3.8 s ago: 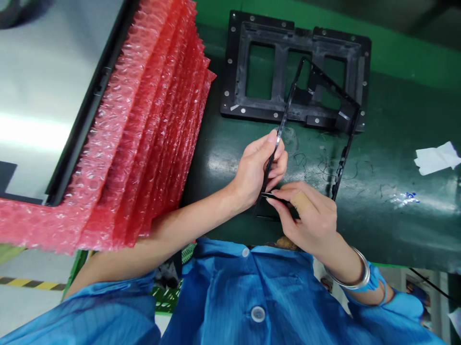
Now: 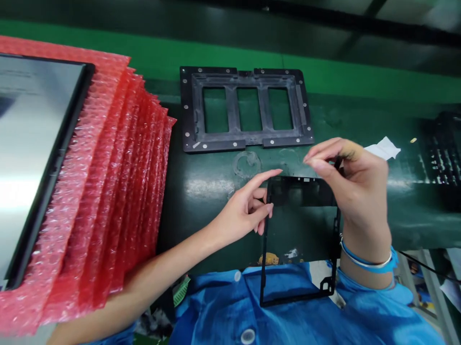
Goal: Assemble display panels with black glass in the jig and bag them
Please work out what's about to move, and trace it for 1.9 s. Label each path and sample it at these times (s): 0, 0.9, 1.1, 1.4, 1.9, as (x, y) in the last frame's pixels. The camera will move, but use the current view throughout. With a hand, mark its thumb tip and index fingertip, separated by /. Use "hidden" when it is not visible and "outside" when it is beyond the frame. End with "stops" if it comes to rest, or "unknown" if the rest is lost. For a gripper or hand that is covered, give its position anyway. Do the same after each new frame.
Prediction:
thin black rectangular display frame: (301, 239) (300, 231) (296, 230) (297, 228) (296, 226)
black tweezers: (336, 166) (288, 188) (284, 190) stops
right hand: (309, 160)/(312, 172) (285, 187)/(278, 190) (281, 189)/(275, 191) stops

